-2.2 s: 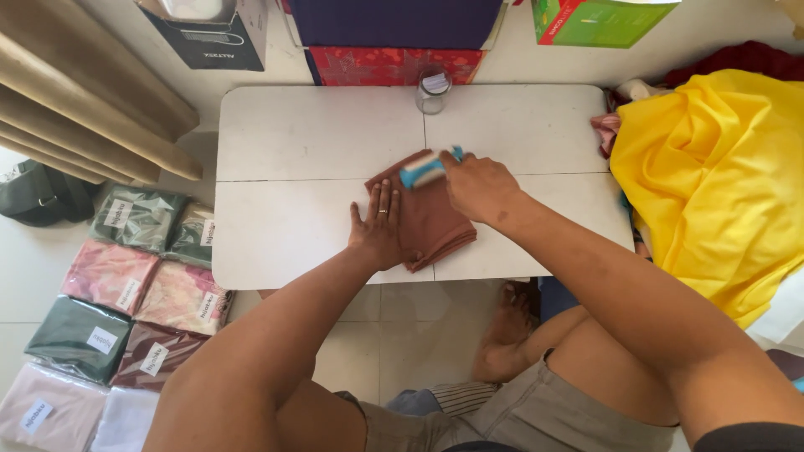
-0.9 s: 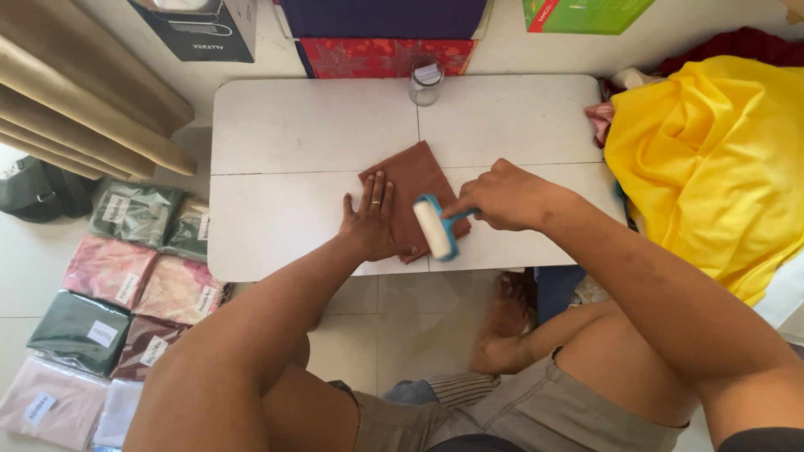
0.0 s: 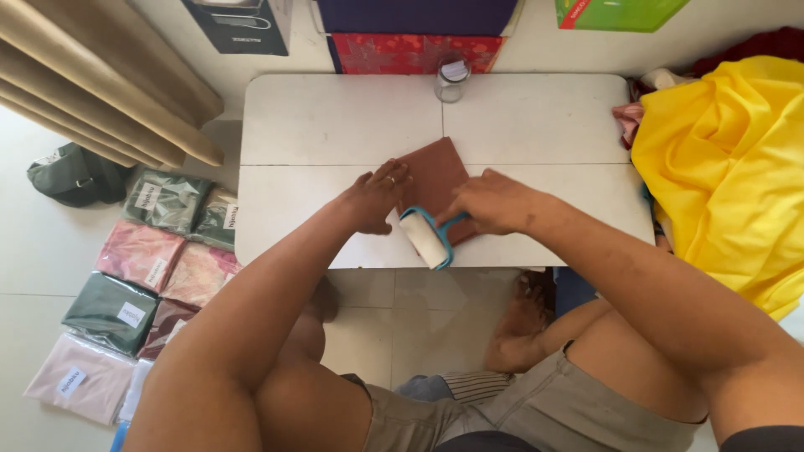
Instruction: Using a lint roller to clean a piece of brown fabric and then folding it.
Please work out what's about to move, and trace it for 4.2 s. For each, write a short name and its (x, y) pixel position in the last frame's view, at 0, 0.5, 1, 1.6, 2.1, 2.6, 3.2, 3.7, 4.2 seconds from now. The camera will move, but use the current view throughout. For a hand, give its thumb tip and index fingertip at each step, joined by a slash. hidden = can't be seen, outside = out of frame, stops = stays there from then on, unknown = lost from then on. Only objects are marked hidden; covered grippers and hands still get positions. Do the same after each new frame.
blue-handled lint roller: (432, 235) (431, 186) (429, 155) outside outside outside stops
clear plastic bag: hidden hidden hidden hidden hidden hidden outside outside (326, 53)
left hand: (388, 233)/(405, 180) (349, 192)/(366, 168) (335, 184)/(359, 150) (395, 187)/(415, 135) (396, 190)/(400, 184) (413, 225)/(418, 209) (426, 220)/(435, 211) (410, 211)/(418, 196) (411, 149)/(313, 32)
right hand: (477, 215)/(446, 225) (469, 178)/(441, 176) (460, 145)/(432, 143) (629, 36)/outside outside (240, 20)/outside outside outside (392, 227)/(392, 226)

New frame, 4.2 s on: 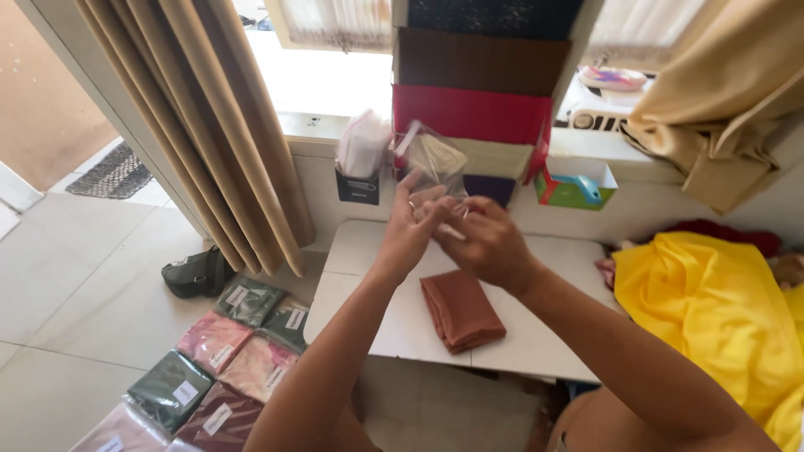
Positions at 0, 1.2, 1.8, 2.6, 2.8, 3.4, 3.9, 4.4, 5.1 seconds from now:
folded brown fabric: (461, 310) (461, 310) (461, 310) (517, 295) (532, 295) (548, 300) (481, 259) (481, 264) (497, 240)
clear plastic bag: (430, 166) (468, 215) (426, 219) (426, 253) (432, 241) stops
left hand: (450, 204)/(416, 172) (448, 245)/(448, 242) (421, 267)/(423, 262) (436, 307)/(433, 281) (468, 287)/(457, 248) (509, 292)/(515, 284) (454, 245)/(456, 237) (442, 264)/(441, 251) (444, 263)/(460, 219)
right hand: (440, 228)/(439, 232) (476, 250)/(475, 212) (473, 298)/(494, 292) (519, 292)/(532, 292) (542, 295)/(549, 290) (566, 288)/(555, 277) (550, 250)/(506, 256) (516, 262)/(508, 247) (538, 250)/(533, 248)

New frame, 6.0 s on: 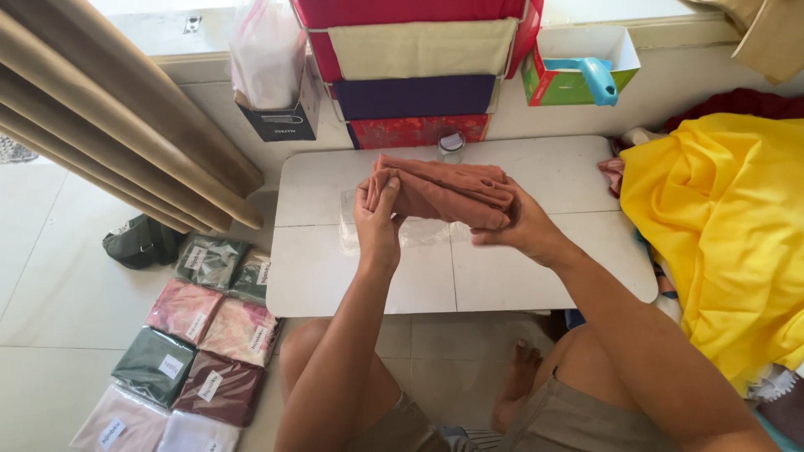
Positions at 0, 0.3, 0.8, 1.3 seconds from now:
folded brown fabric: (440, 192) (448, 196) (457, 228) (477, 236)
left hand: (399, 176)/(386, 176) (400, 189)/(395, 183) (437, 211)/(427, 196) (437, 199)/(432, 177)
right hand: (477, 246)/(480, 185) (497, 200)/(490, 185) (501, 261)/(493, 172) (477, 236)/(470, 219)

